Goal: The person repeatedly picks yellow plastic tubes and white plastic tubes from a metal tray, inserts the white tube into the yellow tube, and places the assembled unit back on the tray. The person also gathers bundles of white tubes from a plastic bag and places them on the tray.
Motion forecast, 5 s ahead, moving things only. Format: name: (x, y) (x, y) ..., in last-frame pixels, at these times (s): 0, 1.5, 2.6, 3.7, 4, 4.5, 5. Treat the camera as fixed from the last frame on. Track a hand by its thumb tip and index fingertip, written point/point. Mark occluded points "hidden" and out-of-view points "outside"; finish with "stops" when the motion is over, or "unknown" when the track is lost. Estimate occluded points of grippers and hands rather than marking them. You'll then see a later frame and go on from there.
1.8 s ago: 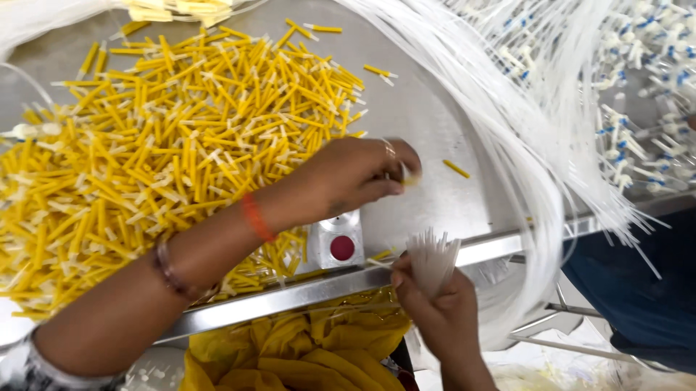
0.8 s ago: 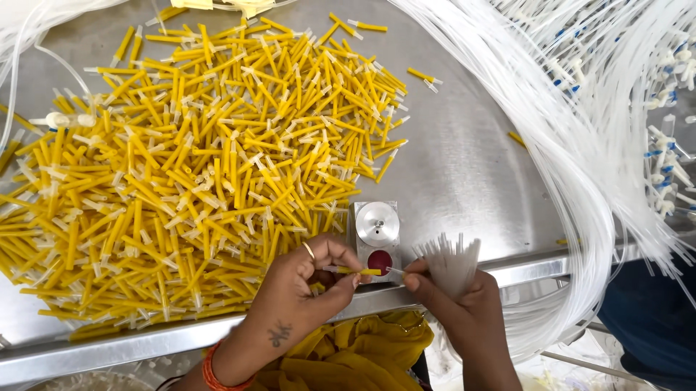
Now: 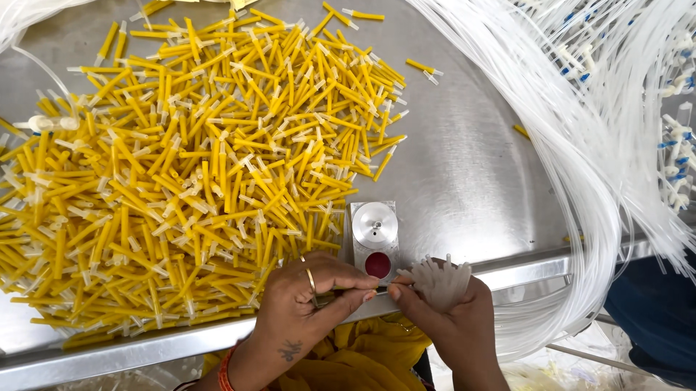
bundle of white tubes: (442, 285) (438, 285) (429, 289) (450, 261) (444, 271) (413, 267) (454, 283)
yellow tube with clear tip: hidden hidden hidden hidden (331, 265) (362, 266) (350, 289)
left hand: (367, 297)/(369, 284) (366, 294)/(371, 278) (375, 295)/(377, 285) (242, 251)/(253, 245) (330, 280)/(340, 252) (364, 272)/(362, 261) (350, 292)/(352, 280)
right hand: (399, 292)/(401, 283) (392, 289)/(392, 282) (391, 292)/(391, 288) (414, 272)/(416, 268) (409, 276)/(408, 270) (399, 280)/(409, 272) (408, 295)/(411, 287)

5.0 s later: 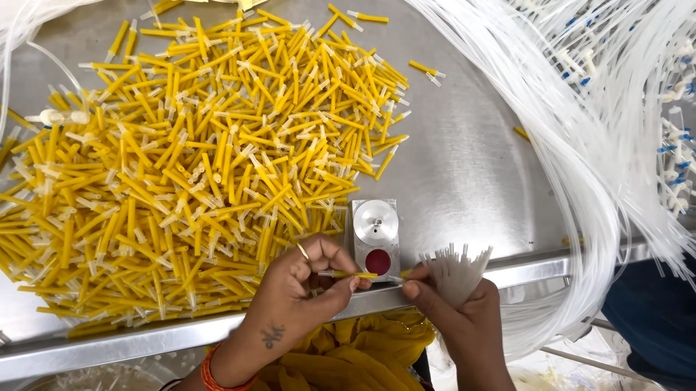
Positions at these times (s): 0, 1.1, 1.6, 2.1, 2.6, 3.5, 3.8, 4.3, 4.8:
bundle of white tubes: (457, 275) (440, 282) (442, 291) (435, 301) (487, 271) (449, 261) (446, 259) (444, 251) (456, 275)
yellow tube with clear tip: (355, 276) (350, 289) (349, 291) (349, 296) hidden hidden hidden hidden hidden
yellow tube with clear tip: hidden hidden hidden hidden hidden (340, 242) (373, 257) (365, 268) (358, 278)
left hand: (354, 279)/(356, 267) (364, 293)/(372, 281) (368, 292)/(373, 281) (370, 301)/(375, 288) (334, 343)/(335, 339) (336, 250)/(331, 232) (365, 264)/(367, 253) (371, 259)/(372, 253) (365, 287)/(373, 269)
right hand: (411, 285)/(414, 278) (399, 294)/(400, 284) (396, 293)/(397, 285) (390, 299)/(392, 288) (440, 271)/(436, 269) (414, 270)/(415, 257) (416, 268)/(416, 258) (415, 268)/(418, 259) (403, 287)/(410, 274)

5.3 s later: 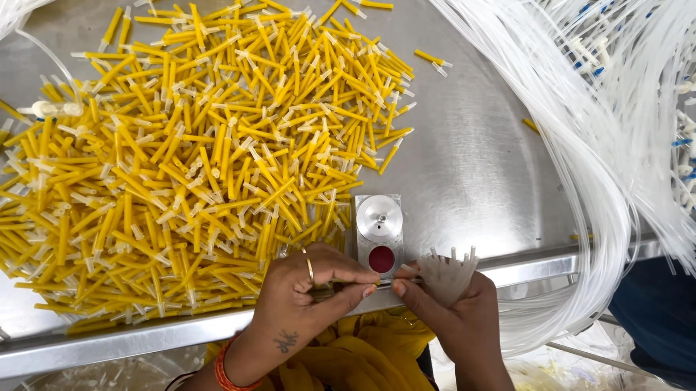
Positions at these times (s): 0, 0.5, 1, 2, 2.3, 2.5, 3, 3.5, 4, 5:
bundle of white tubes: (447, 277) (431, 286) (437, 294) (463, 267) (457, 272) (444, 272) (453, 277) (466, 264) (409, 246) (460, 281)
plain yellow tube: hidden hidden hidden hidden (353, 228) (465, 202) (506, 130) stops
yellow tube with clear tip: hidden hidden hidden hidden hidden hidden hidden (387, 169) (376, 208) (354, 282)
left hand: (366, 292)/(372, 276) (370, 290)/(375, 275) (371, 294)/(374, 281) (309, 245)/(296, 230) (340, 233)/(333, 224) (453, 201)/(446, 196) (369, 101)/(366, 100) (380, 167)/(369, 163) (359, 254)/(367, 252) (362, 290)/(369, 276)
right hand: (402, 288)/(407, 275) (390, 293)/(393, 291) (394, 292)/(391, 283) (428, 267)/(425, 259) (423, 270)/(422, 263) (409, 271)/(408, 268) (415, 275)/(415, 271) (426, 264)/(427, 258) (399, 267)/(416, 252) (404, 288)/(412, 281)

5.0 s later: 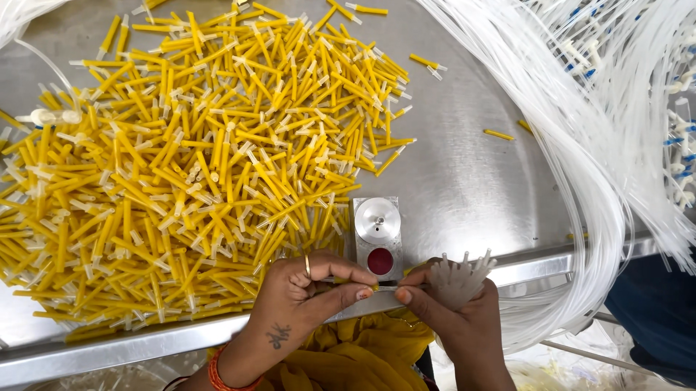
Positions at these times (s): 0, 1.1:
bundle of white tubes: (458, 281) (442, 297)
right hand: (403, 290)/(411, 282) (389, 295)/(394, 289)

